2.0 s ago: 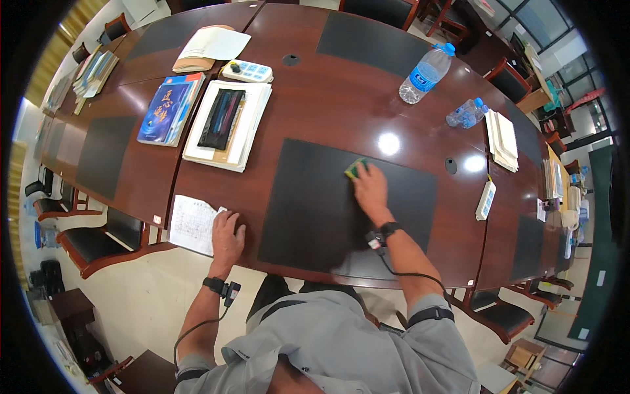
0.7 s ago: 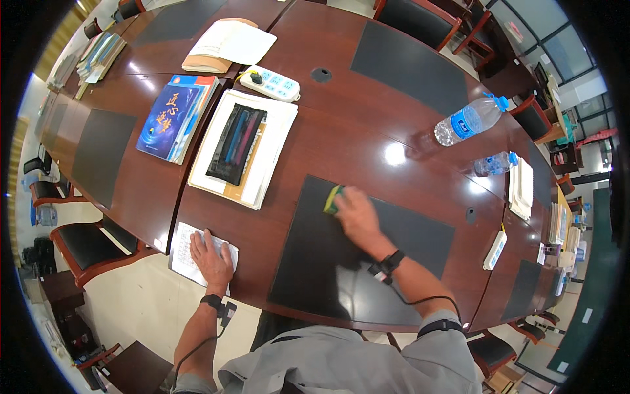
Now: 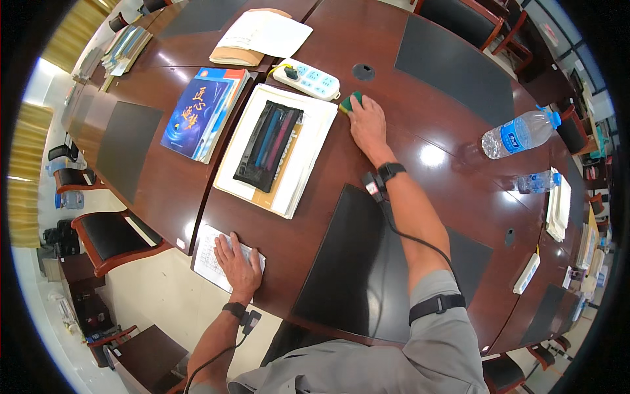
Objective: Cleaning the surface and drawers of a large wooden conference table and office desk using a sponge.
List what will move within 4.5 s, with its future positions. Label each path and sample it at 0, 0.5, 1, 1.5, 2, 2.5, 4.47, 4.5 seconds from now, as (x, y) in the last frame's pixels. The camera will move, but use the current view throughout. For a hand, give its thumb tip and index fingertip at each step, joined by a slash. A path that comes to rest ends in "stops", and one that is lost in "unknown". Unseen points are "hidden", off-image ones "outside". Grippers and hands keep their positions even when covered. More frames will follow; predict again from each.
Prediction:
green and yellow sponge: (351, 103) (354, 228) (334, 297) (286, 280) (330, 260) (451, 288) (412, 287) (412, 287)
left hand: (254, 250)/(232, 232) (255, 245)/(232, 229) (257, 240)/(240, 223) (232, 186)/(229, 174) (233, 153)/(237, 161) (223, 154)/(229, 163) (240, 161)/(244, 176) (240, 162)/(244, 177)
right hand: (354, 111)/(357, 95) (356, 234)/(357, 217) (343, 299)/(344, 284) (304, 279)/(304, 264) (337, 256)/(344, 239) (442, 285)/(456, 279) (322, 165)/(321, 180) (322, 165)/(321, 180)

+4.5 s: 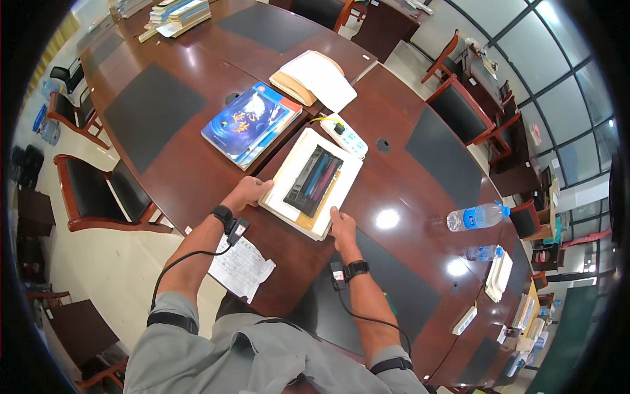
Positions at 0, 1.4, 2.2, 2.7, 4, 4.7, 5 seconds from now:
green and yellow sponge: (390, 303) (390, 303) (390, 303) (387, 314) (344, 306) stops
stack of books with black pencil case: (313, 182) (325, 190) (387, 239) (395, 245) stops
left hand: (272, 180)/(266, 193) (282, 183)/(276, 192) (354, 229)/(340, 235) (361, 235)/(347, 239) (356, 264)/(356, 245) (355, 257)/(353, 243) (302, 234)/(298, 215)
right hand: (334, 204)/(328, 216) (334, 215)/(328, 229) (391, 264)/(382, 269) (393, 295)/(406, 290) (395, 283)/(389, 281) (392, 284)/(389, 282) (332, 322)/(347, 308)

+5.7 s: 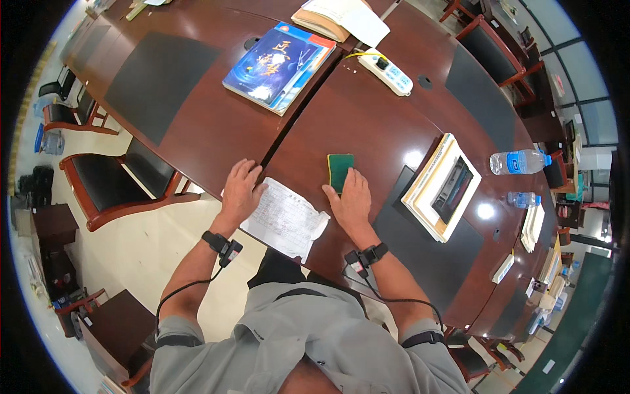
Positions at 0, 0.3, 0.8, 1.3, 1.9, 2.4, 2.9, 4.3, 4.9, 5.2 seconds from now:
green and yellow sponge: (341, 171) (295, 162) (365, 138) (403, 133) (321, 80) (410, 124) (352, 202) (355, 258) (277, 254) (250, 236)
left hand: (263, 184)/(259, 165) (253, 158)/(248, 140) (264, 157)/(256, 132) (264, 159)/(257, 134) (263, 161)/(256, 136) (261, 159)/(254, 134) (263, 152)/(256, 130) (227, 231)/(228, 213) (245, 225)/(250, 206) (250, 223)/(256, 207)
right hand: (326, 186)/(348, 169) (297, 180)/(305, 158) (366, 149)/(376, 136) (400, 141)/(413, 132) (327, 91)/(332, 77) (407, 130)/(417, 124) (355, 215)/(362, 202) (352, 262)/(364, 253) (277, 249)/(284, 242) (259, 229)/(257, 222)

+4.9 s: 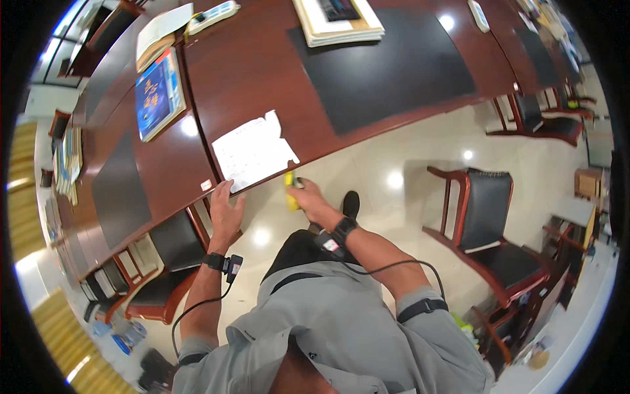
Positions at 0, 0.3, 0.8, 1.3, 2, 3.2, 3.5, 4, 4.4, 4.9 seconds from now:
green and yellow sponge: (292, 190) (256, 199) (369, 136) (451, 106) (414, 106) (425, 102) (383, 117) (415, 120) (446, 97) (475, 89)
left hand: (242, 195)/(231, 180) (243, 189)/(234, 174) (309, 154)/(308, 136) (395, 110)/(394, 90) (407, 115)/(409, 87) (407, 117)/(413, 91) (402, 117)/(408, 91) (402, 114)/(410, 89) (449, 102)/(458, 81) (452, 103)/(462, 82)
right hand: (287, 186)/(294, 180) (257, 187)/(254, 186) (378, 125)/(371, 124) (458, 99)/(452, 97) (410, 106)/(420, 104) (427, 99)/(431, 103) (382, 114)/(388, 114) (422, 115)/(418, 116) (450, 94)/(449, 95) (478, 87)/(478, 89)

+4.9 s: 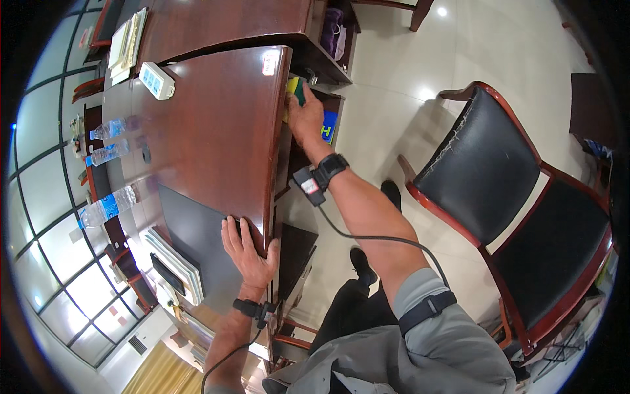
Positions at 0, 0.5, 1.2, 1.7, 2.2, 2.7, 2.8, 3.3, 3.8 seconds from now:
green and yellow sponge: (294, 95) (285, 186) (319, 108) (308, 189) (301, 244) (269, 301) (270, 310) (272, 316) (272, 316)
left hand: (270, 239)/(242, 216) (270, 238)/(242, 216) (280, 237)/(252, 216) (280, 228)/(251, 211) (291, 331)/(282, 323) outside outside outside outside
right hand: (290, 92)/(302, 79) (282, 184)/(290, 166) (301, 103)/(302, 95) (296, 184)/(292, 174) (295, 251)/(293, 228) (275, 303)/(261, 300) (276, 311)/(262, 308) (276, 317)/(263, 314) (275, 317)/(262, 314)

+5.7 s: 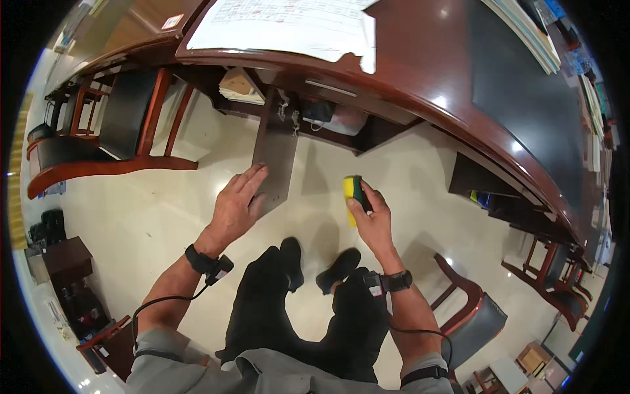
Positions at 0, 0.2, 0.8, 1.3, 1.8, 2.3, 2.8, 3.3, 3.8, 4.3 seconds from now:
green and yellow sponge: (355, 198) (310, 170) (350, 180) (376, 187) (382, 177) (416, 97) (346, 125) (259, 65) (331, 123) (407, 135)
dark wooden cabinet door: (275, 153) (273, 152) (289, 138) (308, 134) (328, 127) (333, 121) (323, 123) stops
left hand: (259, 195)/(265, 166) (266, 198)/(259, 163) (321, 217)/(309, 188) (371, 198)/(372, 165) (370, 127)/(369, 108) (358, 121)/(352, 118) (229, 78)/(207, 70) (233, 36)/(201, 10) (224, 38)/(198, 14) (263, 38)/(228, 11)
right hand: (350, 198)/(359, 180) (307, 176)/(318, 148) (309, 189)/(308, 176) (373, 186)/(376, 170) (376, 183)/(397, 161) (406, 104)/(423, 89) (348, 132)/(350, 113) (273, 76)/(269, 64) (335, 138)/(332, 120) (397, 140)/(417, 125)

